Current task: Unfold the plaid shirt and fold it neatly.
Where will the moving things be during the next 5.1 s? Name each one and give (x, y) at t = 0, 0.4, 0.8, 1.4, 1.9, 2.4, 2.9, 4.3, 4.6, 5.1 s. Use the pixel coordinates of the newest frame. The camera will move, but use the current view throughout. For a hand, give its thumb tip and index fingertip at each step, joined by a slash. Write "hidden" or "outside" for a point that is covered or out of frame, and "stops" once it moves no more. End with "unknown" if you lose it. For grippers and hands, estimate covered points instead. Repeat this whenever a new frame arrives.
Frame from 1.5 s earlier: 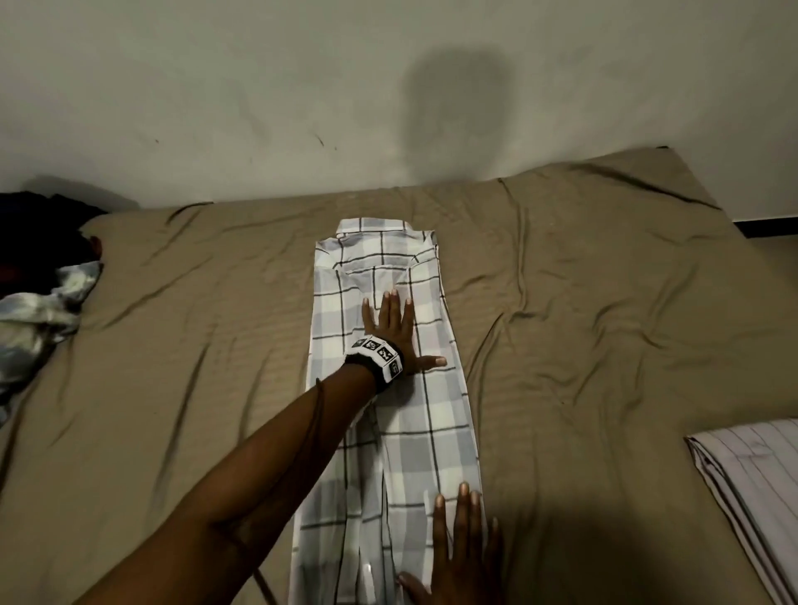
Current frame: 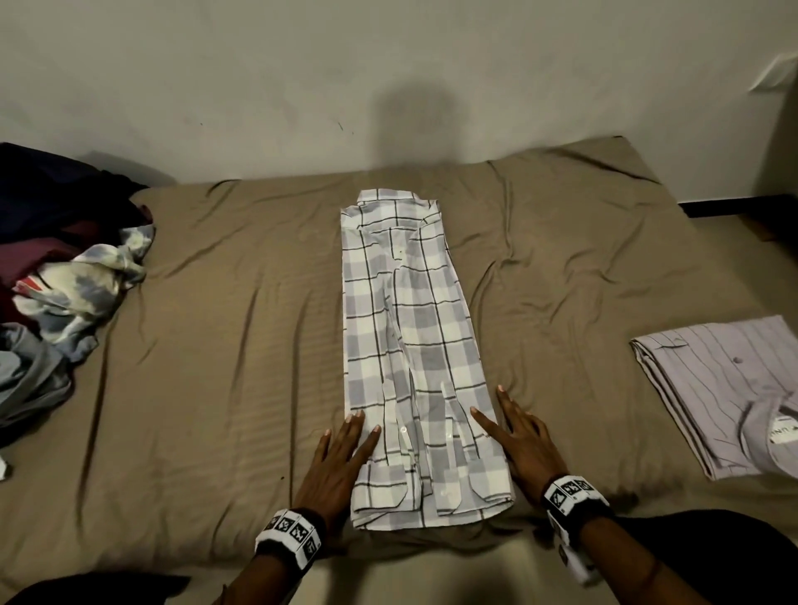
gray and white plaid shirt: (416, 355) (412, 360) (413, 428) (406, 354) (406, 380) (404, 395) (405, 400) (404, 398) (397, 417) (392, 431)
left hand: (326, 485)/(372, 422) (337, 478)/(388, 439) (318, 563)/(357, 540) (359, 388)/(356, 409) (353, 448)/(340, 487) (350, 482)/(354, 500) (351, 501)/(339, 520) (324, 527)/(363, 480) (307, 512)/(326, 489) (303, 385)/(306, 420)
right hand: (524, 454)/(477, 403) (529, 469)/(457, 435) (500, 541)/(472, 528) (464, 392)/(461, 411) (488, 443)/(484, 451) (488, 462)/(503, 475) (492, 486)/(514, 488) (511, 507)/(482, 472) (524, 481)/(507, 465) (462, 366)/(460, 378)

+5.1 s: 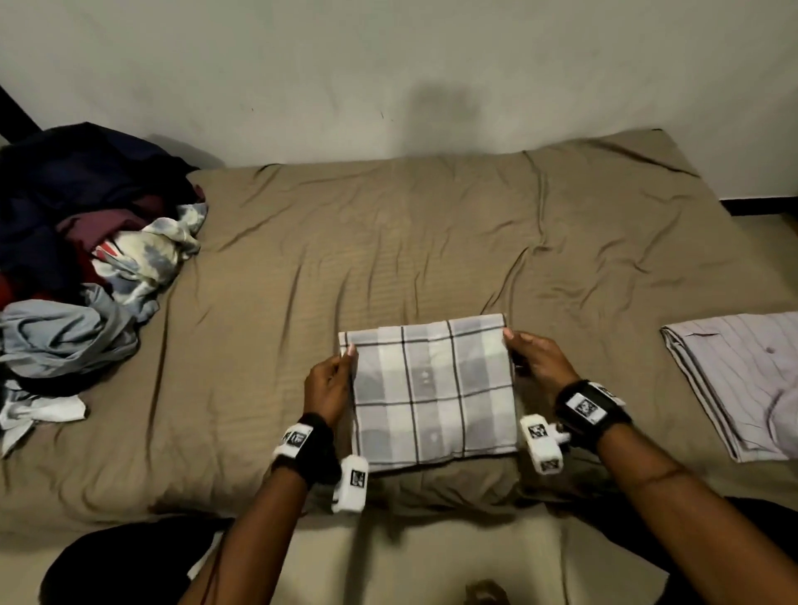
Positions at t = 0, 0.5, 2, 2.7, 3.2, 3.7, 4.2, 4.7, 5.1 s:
gray and white plaid shirt: (430, 393) (427, 387) (428, 397) (427, 397) (427, 397) (427, 397) (443, 373) (421, 398) (430, 398)
left hand: (352, 345)/(352, 379) (362, 362)/(373, 375) (362, 408)/(348, 429) (417, 473)/(381, 424) (391, 383)/(373, 348) (350, 429)/(373, 379) (352, 358)/(362, 357) (362, 387)/(354, 402) (367, 394)/(364, 412)
right hand: (499, 336)/(497, 347) (490, 368)/(484, 361) (499, 409)/(510, 423) (468, 456)/(495, 403) (450, 375)/(466, 342) (522, 420)/(480, 373) (511, 355)/(500, 350) (501, 358)/(480, 385) (492, 387)/(491, 380)

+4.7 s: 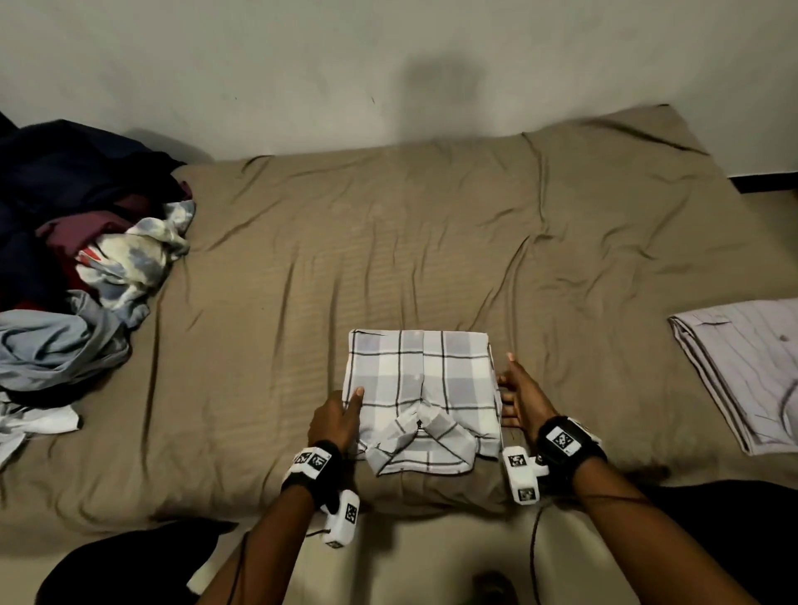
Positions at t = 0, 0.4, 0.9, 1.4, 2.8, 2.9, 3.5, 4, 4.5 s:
gray and white plaid shirt: (421, 399) (430, 399) (427, 403) (429, 405) (432, 403) (428, 404) (430, 406) (442, 404) outside
left hand: (360, 389)/(353, 404) (365, 396)/(362, 414) (433, 455)/(415, 439) (433, 446)/(422, 441) (439, 477)/(431, 440) (423, 443)/(401, 424) (372, 391)/(375, 416) (382, 390)/(391, 389) (696, 345)/(695, 336)
right hand: (503, 355)/(482, 383) (494, 385)/(493, 378) (456, 420)/(463, 412) (453, 444)/(449, 445) (444, 456)/(449, 440) (468, 423)/(477, 413) (481, 390)/(481, 392) (506, 393)/(495, 378) outside

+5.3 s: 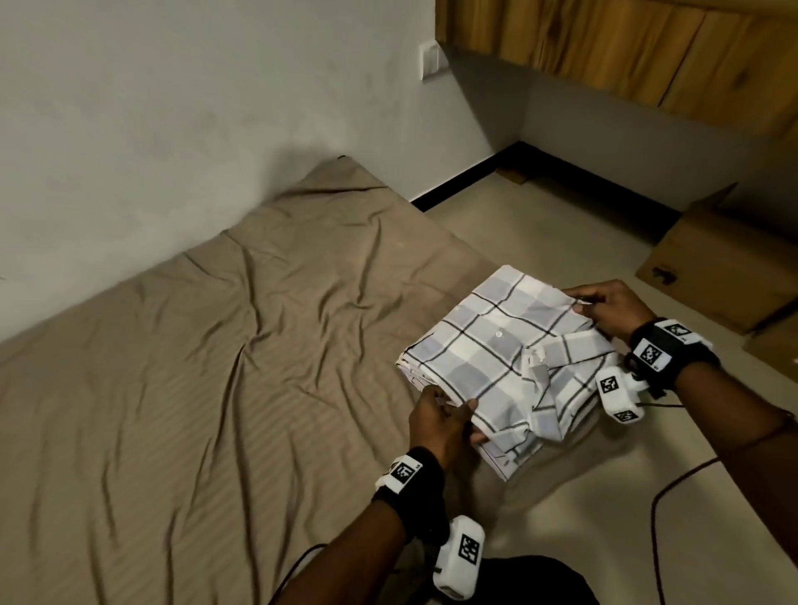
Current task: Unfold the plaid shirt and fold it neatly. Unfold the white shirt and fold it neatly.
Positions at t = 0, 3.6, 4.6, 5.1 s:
gray and white plaid shirt: (511, 359) hidden (469, 360) (469, 360)

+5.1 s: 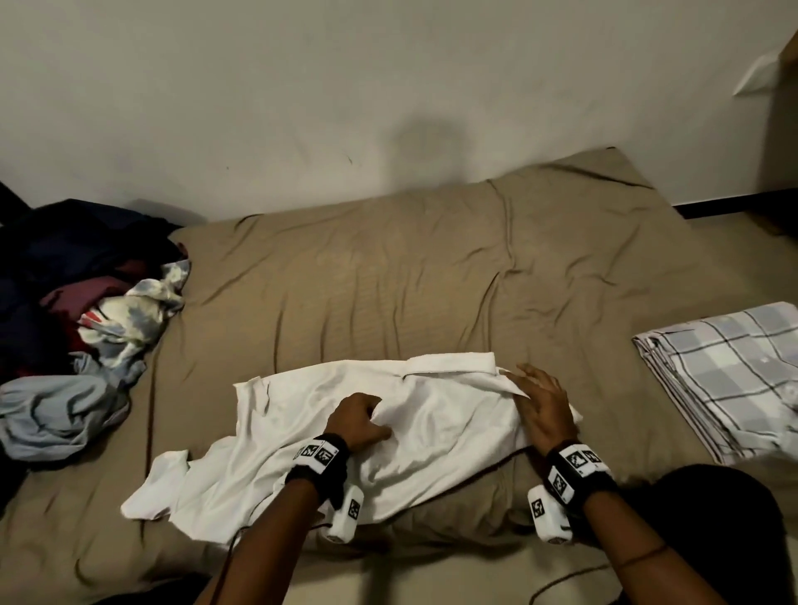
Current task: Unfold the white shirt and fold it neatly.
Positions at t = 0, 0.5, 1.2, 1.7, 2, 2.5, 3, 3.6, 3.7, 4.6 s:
white long-sleeved shirt: (374, 437) (385, 362) (324, 294) (372, 343) (404, 350) (393, 358) (386, 363) (393, 367) (389, 369) (385, 369)
left hand: (390, 433)/(370, 428) (293, 276)/(276, 292) outside outside (161, 214)/(156, 209) (274, 354)/(237, 339) (216, 426)/(199, 419) (197, 496)/(177, 481) (232, 480)/(214, 460) (343, 448)/(310, 465)
right hand: (517, 393)/(503, 375) (538, 259)/(523, 265) (582, 53)/(618, 83) outside/(751, 63) (541, 121)/(547, 103) (440, 374)/(454, 321) (448, 410)/(453, 336) (452, 411)/(452, 337) (448, 407)/(450, 337) (578, 352)/(589, 372)

